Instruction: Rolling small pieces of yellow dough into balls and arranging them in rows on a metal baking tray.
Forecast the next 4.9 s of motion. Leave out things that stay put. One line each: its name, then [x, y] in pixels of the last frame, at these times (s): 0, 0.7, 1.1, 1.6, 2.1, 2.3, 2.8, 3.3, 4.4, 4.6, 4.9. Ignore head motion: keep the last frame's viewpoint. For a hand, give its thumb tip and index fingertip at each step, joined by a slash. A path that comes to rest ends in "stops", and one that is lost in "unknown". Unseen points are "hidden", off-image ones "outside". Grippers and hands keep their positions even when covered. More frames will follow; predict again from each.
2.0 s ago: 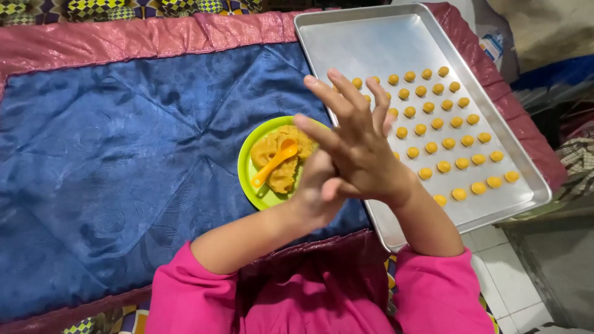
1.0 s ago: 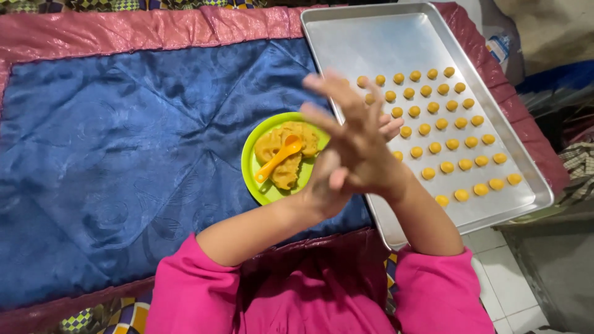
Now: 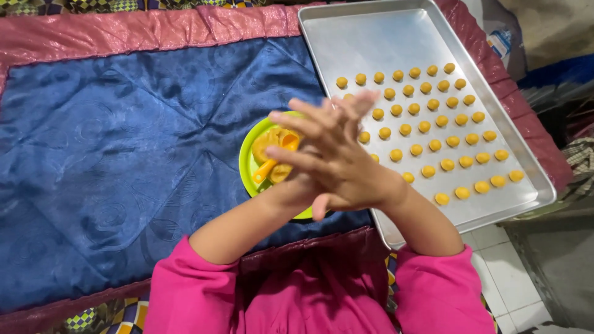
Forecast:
yellow dough ball: hidden [313, 127] [332, 121] [349, 127] [352, 139] [352, 141] [345, 146] hidden [336, 149] [344, 155] [344, 157]
left hand: [315, 172]/[348, 94] [307, 89]/[338, 75] [320, 104]/[352, 52] [351, 149]/[370, 82] [346, 163]/[373, 93] [346, 156]/[369, 97] [343, 168]/[375, 99] [347, 156]/[370, 114] [335, 174]/[371, 109] [334, 162]/[367, 117] [336, 168]/[364, 121]
right hand: [313, 211]/[269, 143] [314, 141]/[314, 104] [327, 138]/[332, 108] [339, 131]/[363, 110] [340, 129]/[361, 133] [331, 134]/[355, 130] [338, 137]/[350, 150] [333, 135]/[338, 146] [330, 139]/[334, 143] [328, 142]/[341, 145] [330, 147]/[328, 152]

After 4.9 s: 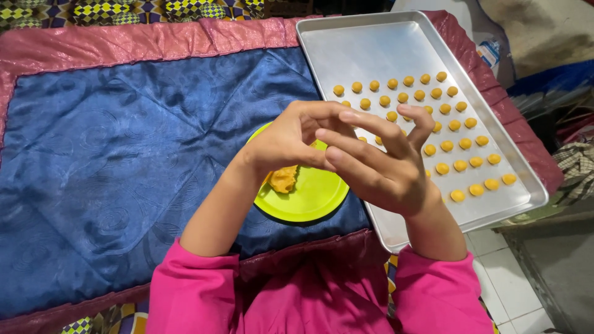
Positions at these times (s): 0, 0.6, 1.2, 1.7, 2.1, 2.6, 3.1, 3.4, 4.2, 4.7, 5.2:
yellow dough ball: [338, 156] [338, 159] [338, 163] [364, 158] [480, 167] [428, 202] [416, 210] stops
orange plastic measuring spoon: [274, 173] [274, 173] [274, 173] [274, 173] [274, 173] [274, 173] [274, 173] [278, 173] [273, 166] [269, 166] [263, 162]
left hand: [332, 167]/[357, 125] [334, 163]/[363, 138] [337, 162]/[365, 132] [352, 162]/[380, 128] [415, 200]/[444, 177] [418, 197]/[441, 179] [312, 170]/[316, 153] [273, 180]/[268, 171] [265, 174]/[262, 168] [264, 170]/[263, 163] [257, 166]/[259, 160]
right hand: [326, 148]/[323, 151] [324, 148]/[325, 151] [322, 159]/[332, 146] [355, 169]/[357, 143] [469, 180]/[474, 163] [428, 210]/[428, 197] [409, 194]/[409, 165] [322, 184]/[315, 153] [306, 157]/[295, 143] [321, 144]/[309, 139] [316, 145]/[308, 136]

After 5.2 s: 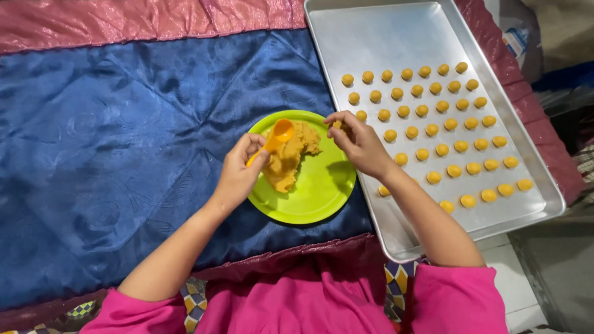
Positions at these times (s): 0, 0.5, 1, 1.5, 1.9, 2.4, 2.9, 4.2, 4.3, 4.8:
orange plastic measuring spoon: [271, 142] [275, 143] [281, 146] [276, 145] [275, 144] [274, 144] [275, 146] [292, 166] [293, 168] [300, 179]
yellow dough ball: [337, 124] [331, 126] [326, 127] [320, 128] [328, 139] [321, 154] [333, 151] [309, 157] [310, 159] [319, 167]
left hand: [266, 152]/[268, 146] [268, 152]/[270, 144] [275, 156]/[276, 149] [271, 153]/[273, 147] [270, 152]/[274, 145] [270, 152]/[274, 146] [271, 153]/[276, 148] [290, 175]/[293, 166] [289, 175]/[292, 166] [295, 184]/[299, 175]
right hand: [332, 132]/[324, 122] [313, 140]/[304, 121] [299, 139]/[293, 140] [326, 130]/[313, 114] [331, 141]/[313, 134] [324, 158]/[310, 147] [324, 154]/[318, 142] [310, 164]/[305, 147] [313, 164]/[304, 146] [316, 171]/[304, 165]

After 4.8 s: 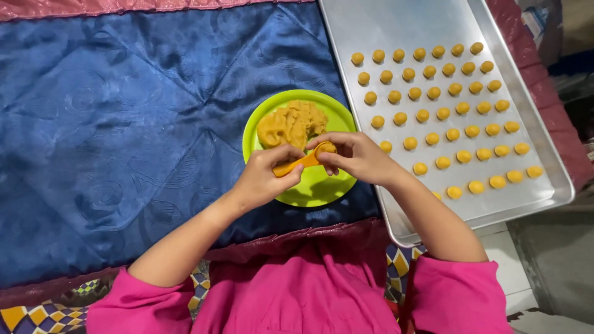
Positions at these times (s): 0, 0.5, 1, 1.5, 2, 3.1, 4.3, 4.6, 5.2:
orange plastic measuring spoon: [304, 161] [304, 162] [307, 163] [310, 163] [305, 156] [299, 146] [283, 136] stops
yellow dough ball: [325, 149] [323, 154] [325, 157] [328, 156] [325, 146] hidden [345, 128] stops
left hand: [299, 167]/[304, 158] [298, 169]/[302, 159] [302, 170]/[304, 161] [302, 170]/[306, 160] [300, 163]/[303, 154] [295, 154]/[297, 148] [283, 131]/[282, 109] [284, 132]/[283, 112] [286, 133]/[285, 114]
right hand: [322, 154]/[309, 147] [334, 151]/[317, 138] [329, 148]/[317, 146] [340, 124]/[328, 126] [318, 154]/[313, 133] [337, 133]/[328, 113] [335, 136]/[335, 120] [349, 121]/[335, 115] [347, 118]/[336, 112]

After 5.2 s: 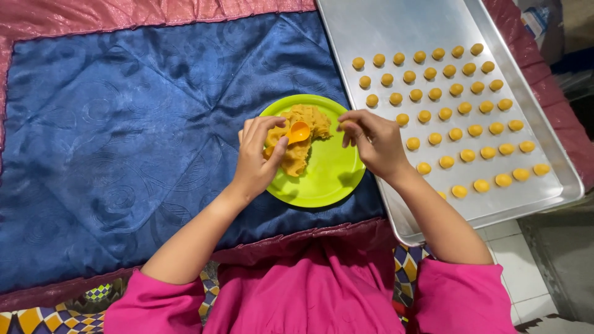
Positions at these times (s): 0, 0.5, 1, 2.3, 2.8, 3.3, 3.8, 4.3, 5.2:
left hand: [288, 137]/[287, 120] [288, 138]/[288, 120] [290, 139]/[291, 124] [292, 141]/[294, 125] [312, 70]/[354, 45] [341, 81]/[369, 89] [339, 159]/[395, 106] [363, 141]/[385, 121] [341, 141]/[357, 116]
right hand: [345, 122]/[335, 116] [347, 129]/[335, 119] [338, 133]/[337, 100] [339, 143]/[329, 136] [323, 140]/[321, 114] [348, 166]/[378, 83] [328, 189]/[303, 120] [332, 176]/[300, 110] [314, 224]/[268, 147]

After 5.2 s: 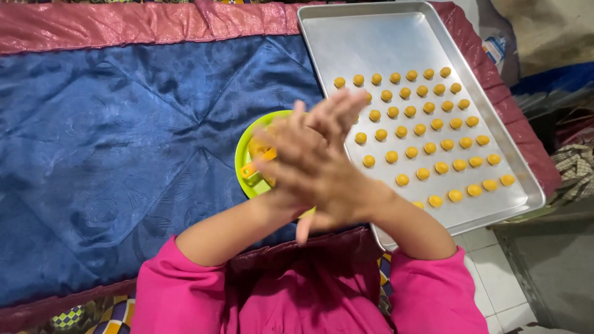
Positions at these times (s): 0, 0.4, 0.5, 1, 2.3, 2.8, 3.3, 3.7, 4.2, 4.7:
yellow dough ball: hidden hidden hidden hidden hidden hidden hidden [321, 143] [387, 168] [387, 181]
left hand: [323, 157]/[336, 134] [284, 177]/[298, 123] [303, 155]/[330, 122] [342, 159]/[371, 129] [335, 136]/[358, 126] [321, 154]/[351, 102] [329, 123]/[356, 108] [311, 103]/[342, 95] [387, 173]/[403, 163] [387, 192]/[398, 171]
right hand: [301, 231]/[255, 162] [305, 215]/[269, 143] [308, 218]/[268, 146] [310, 193]/[281, 122] [311, 169]/[289, 105] [298, 188]/[272, 125] [304, 142]/[300, 96] [320, 165]/[319, 126] [368, 180]/[387, 145] [371, 180]/[387, 164]

